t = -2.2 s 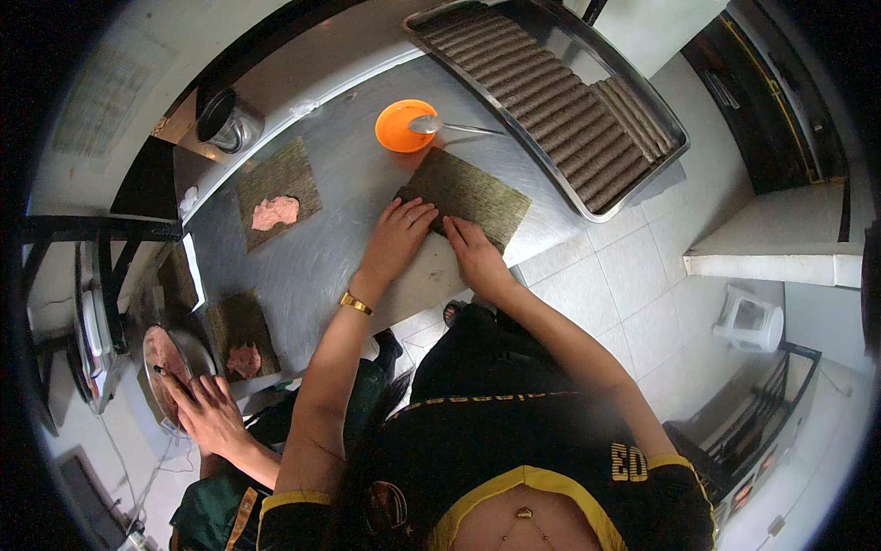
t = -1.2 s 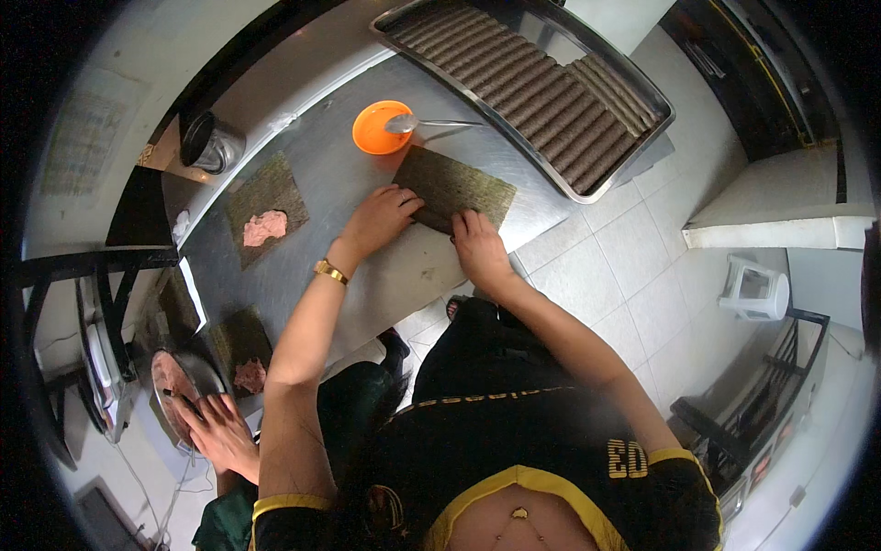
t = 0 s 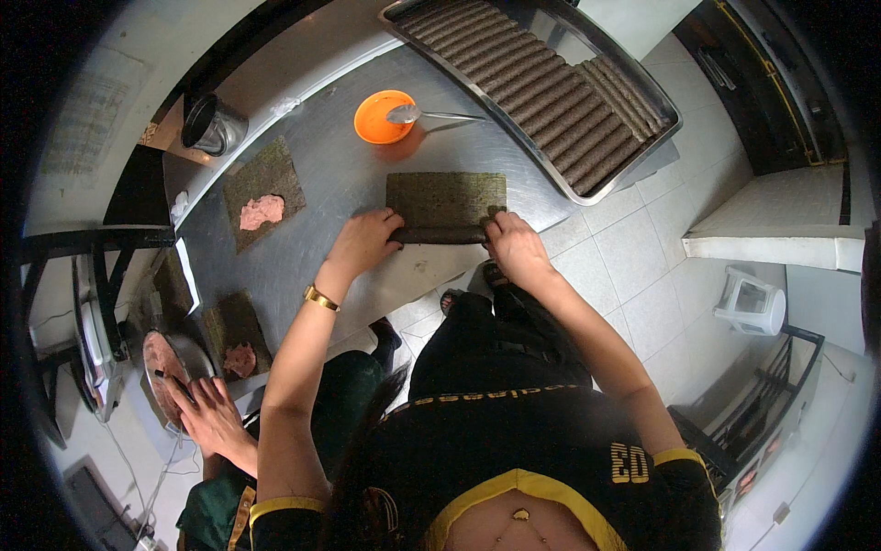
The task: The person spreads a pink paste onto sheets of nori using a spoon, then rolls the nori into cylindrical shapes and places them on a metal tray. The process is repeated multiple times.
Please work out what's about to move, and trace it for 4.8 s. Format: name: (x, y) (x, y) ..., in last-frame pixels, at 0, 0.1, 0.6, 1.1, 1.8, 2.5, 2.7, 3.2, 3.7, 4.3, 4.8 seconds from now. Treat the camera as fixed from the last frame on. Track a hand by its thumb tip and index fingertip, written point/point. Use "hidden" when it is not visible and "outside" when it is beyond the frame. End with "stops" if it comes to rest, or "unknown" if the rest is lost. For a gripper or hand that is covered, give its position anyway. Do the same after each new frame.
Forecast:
left hand: (396, 247)/(399, 223) (396, 245)/(399, 222) (395, 240)/(401, 212) (413, 239)/(414, 219) (577, 416)/(685, 312) (556, 452)/(675, 351) (564, 466)/(683, 366) (586, 444)/(703, 326) (415, 244)/(422, 215) (414, 238)/(420, 216) (412, 230)/(419, 203)
right hand: (491, 242)/(488, 225) (484, 243)/(478, 227) (451, 248)/(438, 224) (475, 234)/(469, 220) (525, 253)/(509, 226) (518, 249)/(500, 223) (520, 250)/(503, 225) (510, 248)/(494, 222) (458, 245)/(452, 220) (498, 234)/(495, 224) (448, 238)/(440, 218)

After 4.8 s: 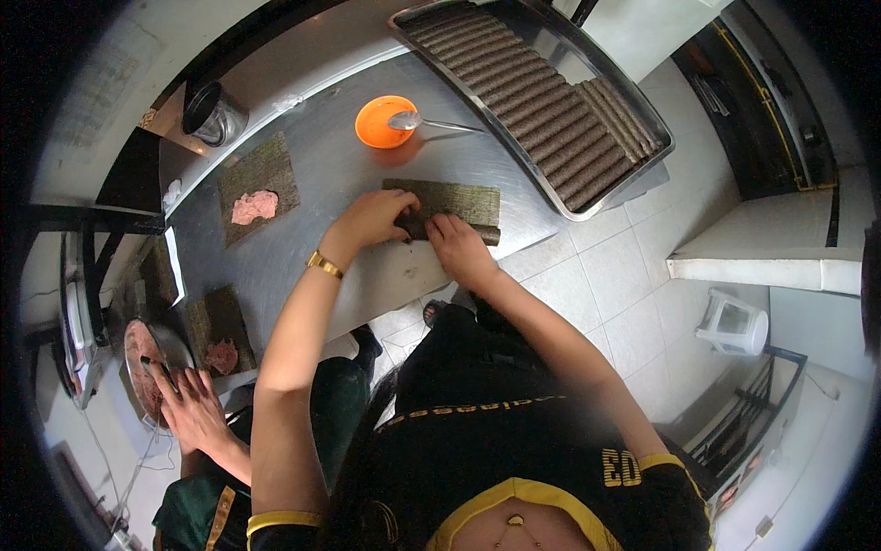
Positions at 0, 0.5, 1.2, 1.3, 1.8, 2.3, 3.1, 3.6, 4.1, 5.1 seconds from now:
nori roll with pink filling: (439, 211) (438, 212) (434, 203) (432, 204) (438, 208) (431, 203) (439, 207) (434, 204) (432, 202) (414, 207)
left hand: (404, 236)/(412, 210) (394, 233)/(398, 215) (395, 221)/(405, 197) (398, 223)/(405, 199) (393, 222)/(397, 208) (394, 216)/(405, 199) (399, 219)/(402, 202) (398, 216)/(398, 195) (401, 214)/(404, 193) (403, 237)/(405, 198)
right hand: (439, 246)/(432, 226) (459, 237)/(456, 224) (439, 230)/(435, 211) (441, 230)/(433, 207) (470, 227)/(468, 217) (443, 224)/(437, 206) (473, 223)/(472, 212) (447, 222)/(443, 204) (441, 218)/(436, 198) (423, 222)/(420, 206)

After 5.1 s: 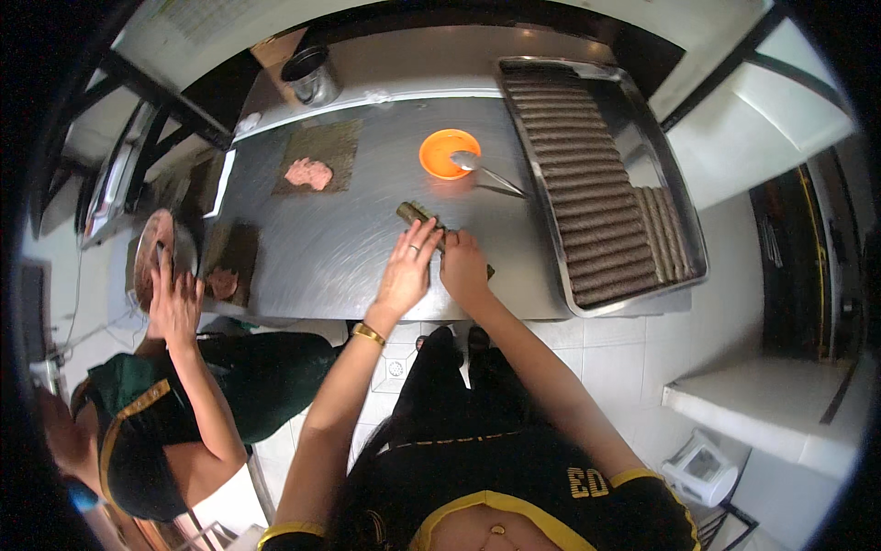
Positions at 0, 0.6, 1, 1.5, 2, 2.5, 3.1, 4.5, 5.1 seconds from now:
left hand: (422, 261)/(438, 229) (432, 268)/(442, 235) stops
right hand: (446, 257)/(450, 241) (432, 175)/(439, 155) (436, 205)/(420, 192) (443, 179)/(444, 167) (457, 237)/(440, 225) (444, 190)/(438, 173) (452, 193)/(447, 172) (503, 266)/(476, 246) (483, 248)/(451, 230)

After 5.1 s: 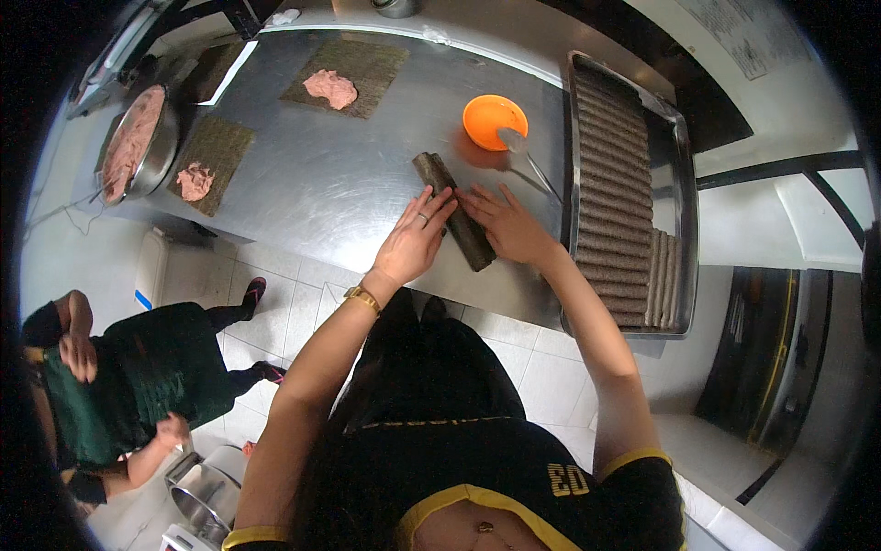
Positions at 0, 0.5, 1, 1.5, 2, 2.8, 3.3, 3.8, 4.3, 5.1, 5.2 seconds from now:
nori roll with pink filling: (456, 212) (443, 206) (426, 236) (428, 231) (434, 229) (433, 229) (429, 228) (432, 232) (431, 230) (447, 236) (445, 235)
metal spoon: (529, 158) (529, 158) (529, 158) (529, 158) (529, 158) (529, 158) (545, 188) (515, 268) (541, 263) (451, 163) (436, 162)
left hand: (435, 233)/(452, 201) (415, 224)/(428, 192) (394, 240)/(406, 223) (400, 229)/(417, 209) (404, 226)/(412, 212) (442, 250)/(459, 231) (457, 258)/(468, 236) (467, 260)/(474, 240) (473, 263)/(479, 244) (459, 262)/(467, 237) (455, 260)/(463, 235)
right hand: (489, 229)/(464, 199) (440, 222)/(447, 201) (436, 255)/(436, 235) (428, 249)/(431, 227) (457, 251)/(460, 229) (511, 209)/(518, 182) (552, 206)/(546, 202) (514, 268)/(521, 265) (548, 271)/(555, 261) (495, 168)/(479, 164) (473, 160)/(457, 158)

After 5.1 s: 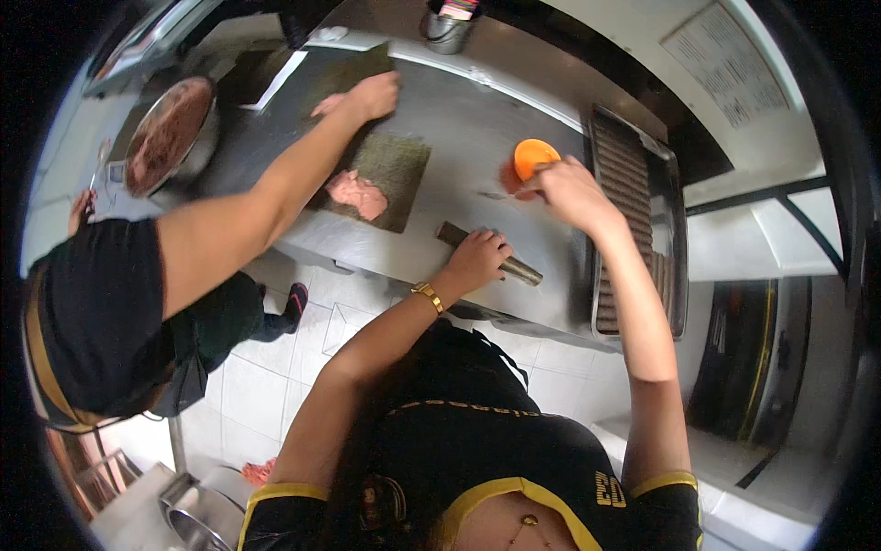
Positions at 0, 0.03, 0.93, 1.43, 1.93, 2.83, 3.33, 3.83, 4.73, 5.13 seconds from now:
nori roll with pink filling: (490, 253) (489, 253) (494, 251) (486, 247) (469, 246) (466, 287) (450, 287) (667, 265) (670, 284) (668, 289)
metal spoon: (515, 193) (502, 191) (448, 204) (557, 200) stops
left hand: (501, 276)/(509, 254) (498, 274)/(505, 252) (491, 261)/(498, 245) (448, 252)/(463, 225) (437, 243)/(449, 226) (412, 287)/(421, 289) (395, 289)/(397, 281) (509, 256)/(504, 252) (513, 253)/(512, 238) (513, 254)/(513, 238)
right hand: (547, 198)/(532, 194) (529, 190)/(514, 188) (456, 183)/(458, 184) (559, 217)/(556, 202) (478, 259)/(476, 236) (471, 297)/(458, 280) (463, 299)/(453, 280) (659, 279)/(664, 260) (665, 287)/(671, 281) (664, 284)/(670, 272)

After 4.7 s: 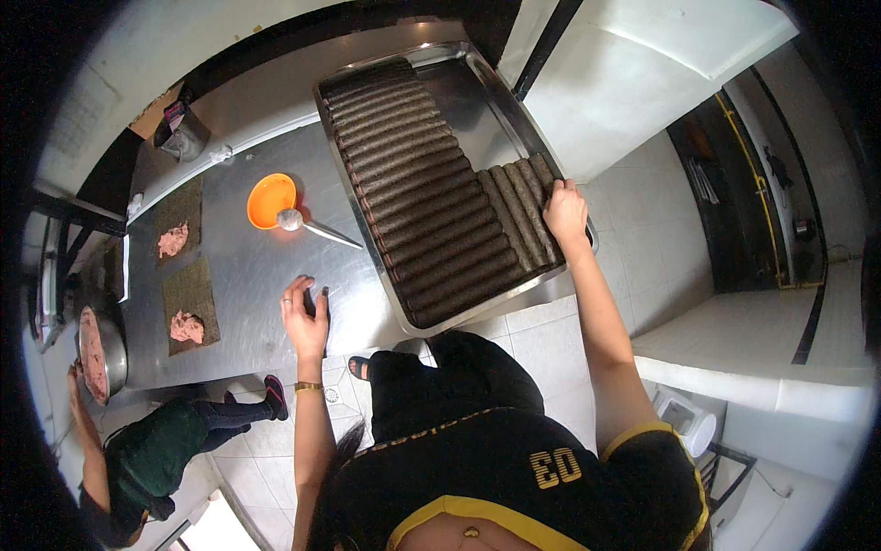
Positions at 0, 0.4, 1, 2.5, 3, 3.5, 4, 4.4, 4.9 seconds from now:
left hand: (320, 295)/(310, 283) (321, 295)/(310, 283) (319, 294)/(309, 283) (506, 200)/(537, 193) (521, 175)/(539, 166) (537, 203)/(555, 186) (553, 258)/(572, 243) (459, 258)/(473, 226) (347, 296)/(342, 272)
right hand: (554, 202)/(558, 191) (552, 199)/(554, 181) (555, 199)/(550, 172) (544, 259)/(552, 249) (557, 251)/(562, 248) (602, 256)/(601, 252) (595, 241)/(599, 229) (561, 214)/(556, 193) (570, 220)/(565, 207)

